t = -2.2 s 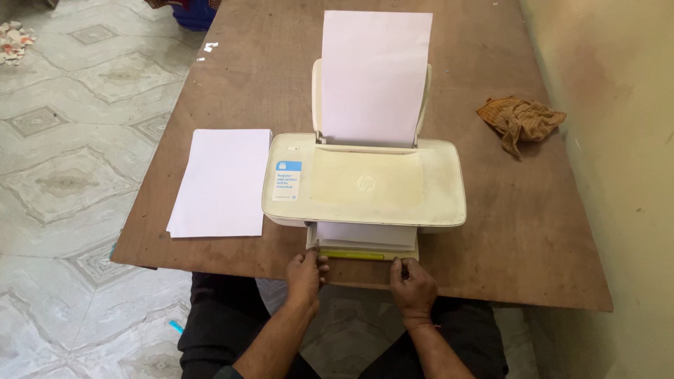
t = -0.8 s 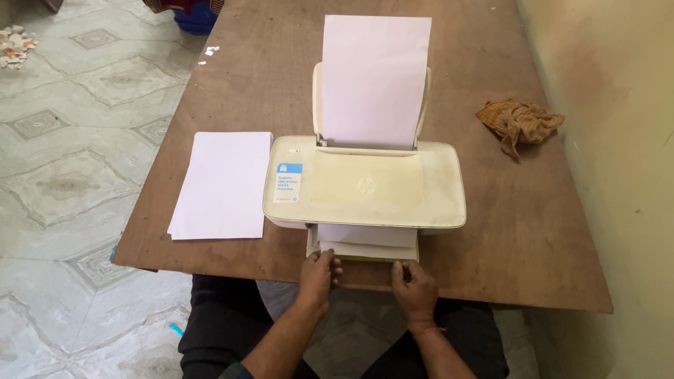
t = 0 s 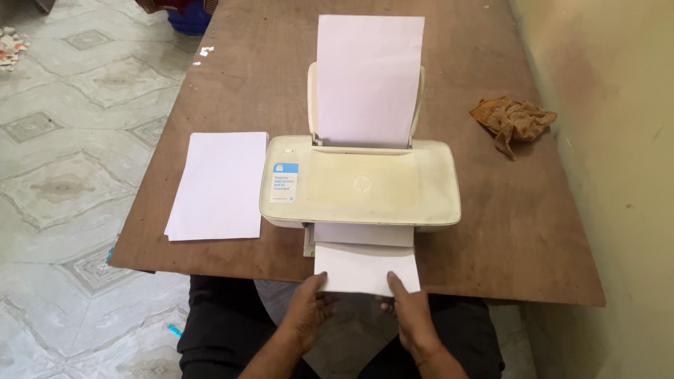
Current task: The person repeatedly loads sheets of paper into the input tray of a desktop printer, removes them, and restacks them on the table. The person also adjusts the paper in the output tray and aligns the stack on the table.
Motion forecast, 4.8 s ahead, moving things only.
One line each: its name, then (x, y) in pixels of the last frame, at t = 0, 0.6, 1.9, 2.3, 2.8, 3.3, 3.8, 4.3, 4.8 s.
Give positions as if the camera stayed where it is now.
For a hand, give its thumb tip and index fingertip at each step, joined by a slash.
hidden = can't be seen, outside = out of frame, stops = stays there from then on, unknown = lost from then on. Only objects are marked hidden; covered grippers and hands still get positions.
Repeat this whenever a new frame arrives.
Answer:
white paper sheet: (365, 267) (371, 310) (212, 212) (216, 192) (215, 185) stops
left hand: (322, 275)/(332, 278) (325, 310)/(338, 316) (201, 274)/(206, 272) (200, 246)/(204, 251) (195, 246)/(203, 244) (298, 263)/(302, 260) (313, 244)/(314, 243) (315, 233)/(322, 232) (318, 231)/(324, 233)
right hand: (389, 275)/(384, 279) (404, 334)/(405, 336) (247, 256)/(247, 269) (253, 239)/(251, 248) (256, 245)/(253, 258) (379, 269)/(374, 267) (400, 262)/(401, 257) stops

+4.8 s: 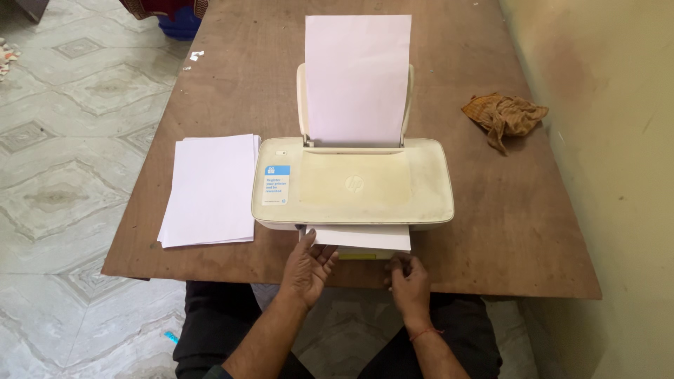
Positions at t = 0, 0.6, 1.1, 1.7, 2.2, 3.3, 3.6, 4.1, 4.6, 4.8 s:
white paper sheet: hidden hidden hidden (372, 248) (367, 241) (359, 264) (358, 275) (356, 291) (371, 306) (407, 304)
left hand: (313, 233)/(320, 234) (315, 249)/(320, 250) (329, 229)/(333, 227) (339, 237)/(347, 202) (337, 224)/(340, 199) (339, 227)/(337, 200) (337, 223)/(344, 193) (336, 221)/(344, 192) (347, 249)/(343, 194) (349, 258)/(342, 198)
right hand: (394, 259)/(392, 258) (392, 261)/(389, 260) (394, 257)/(395, 259) (395, 253)/(402, 250) (399, 250)/(401, 250) (399, 285)/(390, 290) (404, 304)/(391, 306) (403, 330)/(390, 319) (445, 333)/(423, 308) (473, 340)/(453, 306)

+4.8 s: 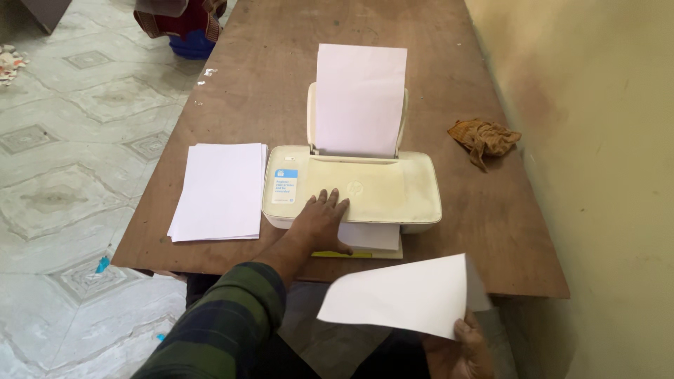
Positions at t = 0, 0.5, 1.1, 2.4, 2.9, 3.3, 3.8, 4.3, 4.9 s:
white paper sheet: (400, 294) (390, 273) (325, 258) (276, 285) (166, 206) (199, 184) (219, 189) stops
left hand: (348, 254)/(343, 199) (363, 329)/(347, 273) (312, 306)/(323, 303) (282, 314)/(292, 301) (169, 221)/(175, 209) (201, 240)/(203, 232) (220, 232)/(225, 231) (222, 234)/(228, 235) (288, 255)/(289, 253)
right hand: (459, 325)/(441, 296) (397, 292)/(390, 289) (380, 305)/(395, 283) (329, 310)/(323, 309) (224, 208)/(215, 202) (242, 230)/(238, 234) (255, 241)/(253, 252) (253, 244)/(253, 253) (319, 299)/(321, 291)

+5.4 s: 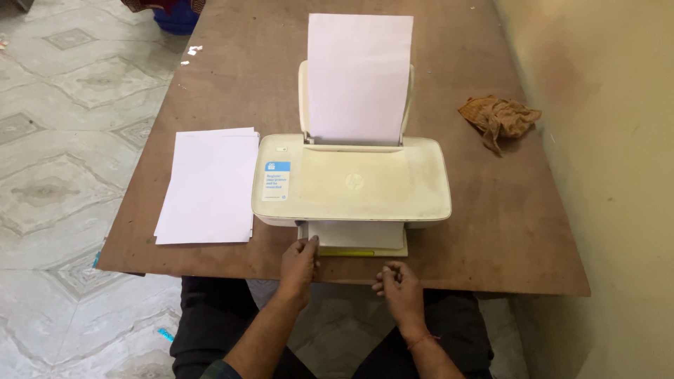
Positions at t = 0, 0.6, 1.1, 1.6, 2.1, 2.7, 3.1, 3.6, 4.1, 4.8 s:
white paper sheet: (356, 234) (365, 230) (363, 230) (364, 233) (368, 252) (368, 282) (351, 316) (356, 328) (268, 298) (261, 276)
left hand: (317, 238)/(319, 244) (335, 219)/(342, 220) (343, 221)/(350, 224) (347, 220)/(351, 227) (352, 218)/(358, 217) (348, 213)/(355, 216) (320, 259)/(319, 249) (294, 325)/(311, 329) (240, 309)/(272, 278) (256, 302)/(264, 289)
right hand: (386, 269)/(383, 265) (384, 262)/(384, 251) (378, 265)/(384, 246) (373, 267)/(381, 242) (368, 293)/(370, 270) (382, 360)/(383, 331) (369, 342)/(364, 331) (367, 370)/(368, 329) (315, 378)/(307, 328) (305, 342)/(304, 304)

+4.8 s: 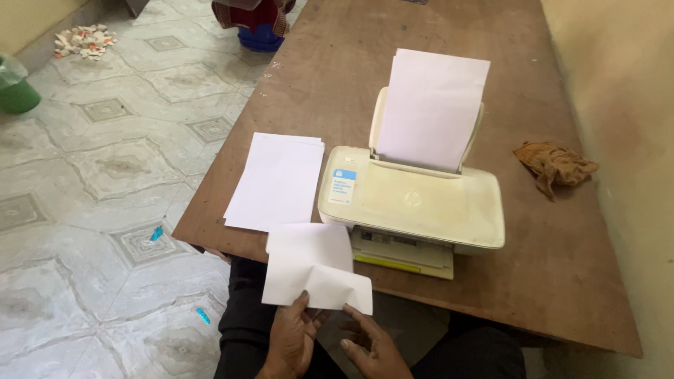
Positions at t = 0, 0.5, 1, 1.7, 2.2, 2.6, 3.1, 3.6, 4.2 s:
white paper sheet: (314, 268) (252, 177) (275, 179) (277, 184) stops
white paper sheet: (432, 111) (432, 111) (432, 111) (432, 111) (432, 111) (432, 111) (432, 115) (433, 114) (441, 87)
left hand: (303, 293)/(310, 282) (234, 178)/(241, 164) (248, 215)/(251, 204) (258, 221)/(259, 217) (339, 222)/(326, 202) (391, 190)/(384, 168) (389, 191)/(380, 176) stops
right hand: (342, 340)/(343, 305) (346, 334)/(347, 317) (289, 233)/(295, 209) (306, 230)/(300, 233) (349, 244)/(344, 242) (463, 136)/(474, 125) (475, 88)/(489, 77) (481, 80)/(489, 74) (508, 40)/(514, 42)

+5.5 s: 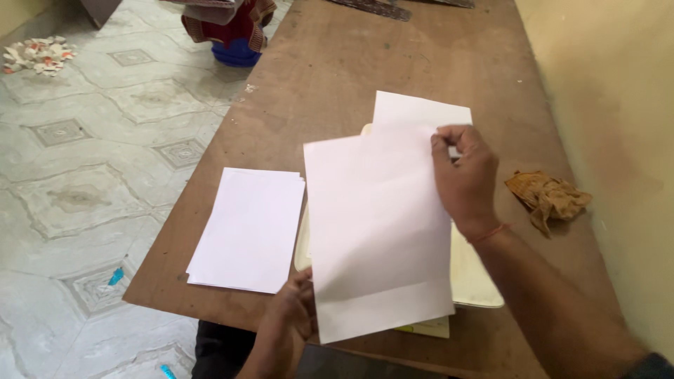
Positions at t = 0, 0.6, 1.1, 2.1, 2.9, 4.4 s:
white paper sheet: (379, 232) (256, 223) (250, 237) (242, 234) stops
white paper sheet: (421, 112) (421, 112) (421, 112) (421, 112) (421, 151) (405, 183)
left hand: (298, 284)/(319, 274) (202, 254)/(203, 260) (195, 254)/(190, 254) (367, 197)/(356, 178) (361, 200)/(350, 175) (364, 198)/(362, 199)
right hand: (435, 137)/(438, 137) (361, 234)/(362, 221) (362, 243)/(363, 233) (439, 209)/(448, 198) (446, 203)/(464, 178) (441, 218)/(436, 211)

